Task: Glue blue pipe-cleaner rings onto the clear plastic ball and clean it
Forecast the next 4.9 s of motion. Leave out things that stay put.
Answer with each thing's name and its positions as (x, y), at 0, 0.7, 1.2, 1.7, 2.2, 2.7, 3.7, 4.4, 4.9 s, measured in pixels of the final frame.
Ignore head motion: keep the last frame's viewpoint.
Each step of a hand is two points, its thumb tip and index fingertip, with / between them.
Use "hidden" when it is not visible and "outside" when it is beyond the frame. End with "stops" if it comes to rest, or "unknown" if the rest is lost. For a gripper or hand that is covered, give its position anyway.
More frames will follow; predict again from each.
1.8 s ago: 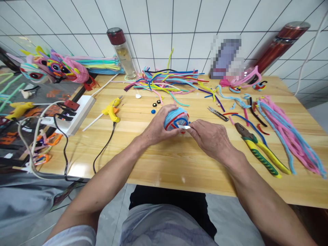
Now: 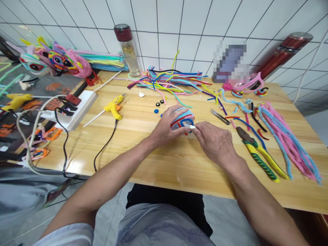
left hand: (191, 131)/(189, 111) (191, 131)/(189, 112) (190, 130)/(189, 113) (190, 130)/(188, 111) (190, 132)/(189, 112) (190, 130)/(190, 113) (190, 129)/(186, 111) (192, 134)/(191, 113) (192, 133)/(193, 116)

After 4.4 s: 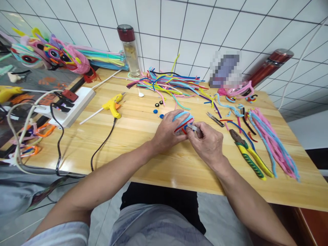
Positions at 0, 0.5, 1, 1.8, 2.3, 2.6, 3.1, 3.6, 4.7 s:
slim silver utility knife: (195, 128) (193, 129) (216, 115) (226, 110) (209, 115) (200, 122) (191, 127) (189, 127) (189, 128)
left hand: (190, 135)/(190, 115) (190, 134)/(192, 118) (190, 136)/(187, 114) stops
right hand: (191, 129)/(191, 131) (193, 132)/(193, 131) (209, 119)/(208, 116) (216, 111)/(218, 119) (206, 116)/(201, 117) (198, 125)/(194, 123) (193, 129)/(189, 124) (191, 128)/(188, 125) (191, 130)/(190, 130)

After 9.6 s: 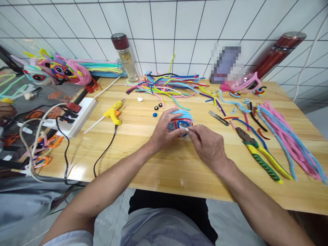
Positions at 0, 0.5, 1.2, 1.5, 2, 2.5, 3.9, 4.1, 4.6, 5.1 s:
slim silver utility knife: (188, 129) (193, 127) (186, 131) (186, 131) (186, 131) (185, 130) (199, 122) (208, 122) (198, 128) (202, 120)
left hand: (186, 131)/(182, 115) (185, 131)/(177, 115) (188, 137)/(177, 113) (187, 136)/(179, 114) (185, 133)/(178, 115) (185, 132)/(177, 114) (185, 131)/(176, 111) (187, 134)/(180, 113) (187, 135)/(184, 116) (186, 133)/(178, 113)
right hand: (189, 131)/(188, 131) (195, 128)/(191, 128) (190, 131)/(187, 131) (189, 132)/(187, 131) (188, 133)/(186, 132) (186, 132)/(186, 132) (201, 122)/(197, 126) (196, 123)/(199, 123) (192, 129)/(195, 133) (199, 124)/(195, 120)

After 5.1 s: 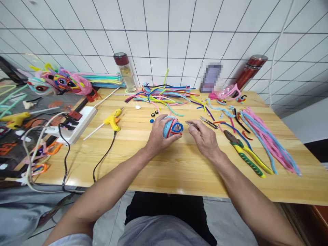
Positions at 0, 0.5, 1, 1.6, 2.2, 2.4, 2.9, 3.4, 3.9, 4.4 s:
slim silver utility knife: (193, 124) (186, 132) stops
right hand: (190, 127)/(188, 125) (184, 133)/(184, 132) (182, 134)/(183, 134) stops

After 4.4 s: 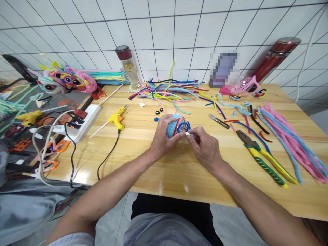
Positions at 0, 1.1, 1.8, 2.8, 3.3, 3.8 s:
clear plastic ball with blue and red pipe cleaners: (178, 126) (178, 126) (176, 127) (177, 127) (171, 123) (172, 125)
slim silver utility knife: (190, 134) (193, 131) (189, 138) (223, 114) (322, 111) (318, 128)
left hand: (184, 135)/(177, 120) (185, 135)/(176, 120) (186, 137)/(183, 127) (182, 135)/(177, 115) (175, 128)/(168, 112) (174, 126)/(168, 112)
right hand: (188, 134)/(188, 136) (191, 132)/(193, 132) (190, 136)/(189, 138) (219, 113)/(215, 111) (307, 104)/(298, 107) (300, 113)/(301, 117)

